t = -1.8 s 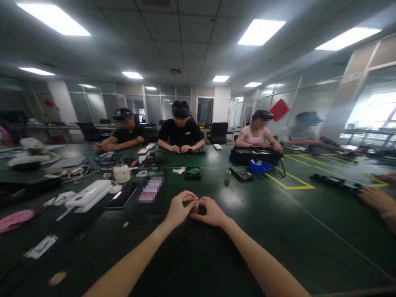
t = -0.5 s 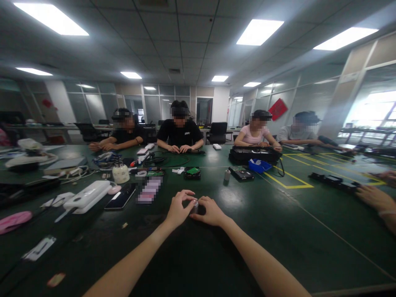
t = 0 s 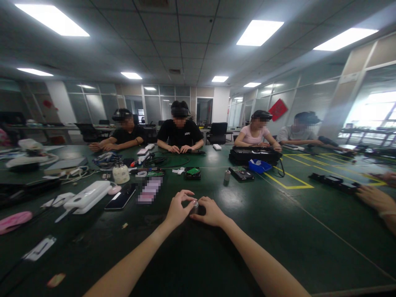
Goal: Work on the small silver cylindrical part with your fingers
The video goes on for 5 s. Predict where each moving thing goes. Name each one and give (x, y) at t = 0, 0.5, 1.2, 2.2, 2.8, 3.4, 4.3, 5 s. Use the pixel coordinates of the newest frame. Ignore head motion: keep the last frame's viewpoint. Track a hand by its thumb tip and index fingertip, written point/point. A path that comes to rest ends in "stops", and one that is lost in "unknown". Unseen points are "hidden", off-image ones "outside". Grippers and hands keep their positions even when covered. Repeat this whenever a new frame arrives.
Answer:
left hand: (195, 201)/(194, 197) (194, 201)/(193, 196) (184, 197)/(182, 195) (195, 200)/(195, 198) (195, 202)/(195, 197) (193, 197)/(192, 194) (194, 199)/(193, 196) (194, 203)/(194, 197)

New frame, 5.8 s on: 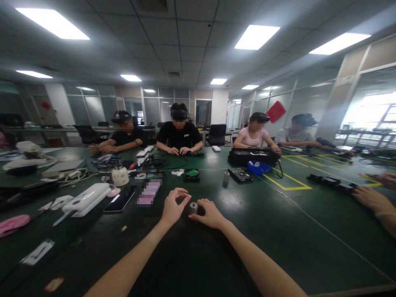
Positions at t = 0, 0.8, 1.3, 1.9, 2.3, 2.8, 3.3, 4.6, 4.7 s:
left hand: (189, 197)/(187, 194) (190, 198)/(190, 196) (191, 204)/(196, 198) (192, 199)/(192, 196) (182, 207)/(181, 200) (194, 202)/(193, 198) (193, 202)/(194, 195) (186, 200)/(185, 196) (191, 199)/(190, 195)

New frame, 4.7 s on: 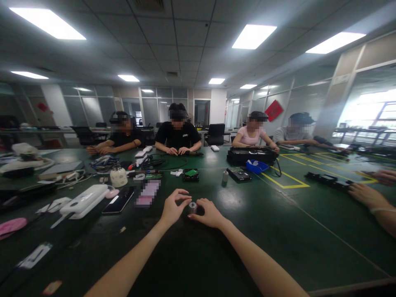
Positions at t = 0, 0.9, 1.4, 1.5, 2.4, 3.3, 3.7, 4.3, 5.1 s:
left hand: (190, 199)/(189, 195) (192, 202)/(194, 198) (194, 203)/(194, 197) (193, 204)/(192, 196) (194, 204)/(191, 196) (183, 202)/(181, 194) (193, 201)/(194, 201) (193, 203)/(195, 200) (193, 201)/(191, 195)

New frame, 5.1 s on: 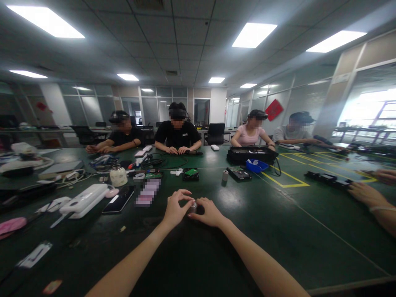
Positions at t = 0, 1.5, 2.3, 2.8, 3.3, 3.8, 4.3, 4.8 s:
left hand: (193, 200)/(190, 194) (193, 200)/(191, 199) (192, 202)/(193, 197) (185, 197)/(183, 193) (185, 203)/(184, 197) (193, 200)/(193, 197) (191, 203)/(191, 194) (195, 204)/(191, 193)

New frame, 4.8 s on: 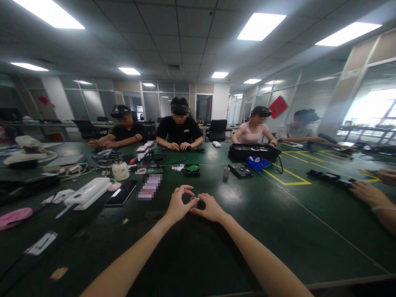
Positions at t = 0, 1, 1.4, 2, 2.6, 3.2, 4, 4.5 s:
left hand: (197, 199)/(193, 189) (184, 201)/(182, 195) (194, 194)/(194, 194) (195, 196)/(195, 197) (195, 198)/(195, 191) (188, 190)/(185, 185) (192, 192)/(190, 190) (195, 195)/(194, 191)

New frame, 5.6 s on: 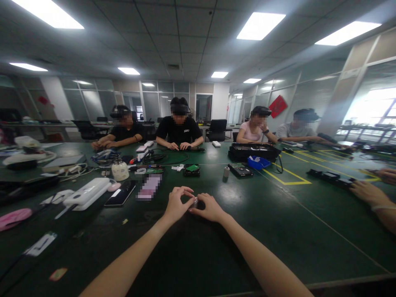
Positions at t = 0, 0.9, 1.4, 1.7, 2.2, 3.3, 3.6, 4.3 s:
left hand: (194, 199)/(193, 193) (181, 200)/(179, 195) (184, 200)/(184, 194) (188, 193)/(186, 188) (192, 197)/(193, 191) (196, 199)/(198, 196) (195, 197)/(196, 195) (192, 197)/(192, 193)

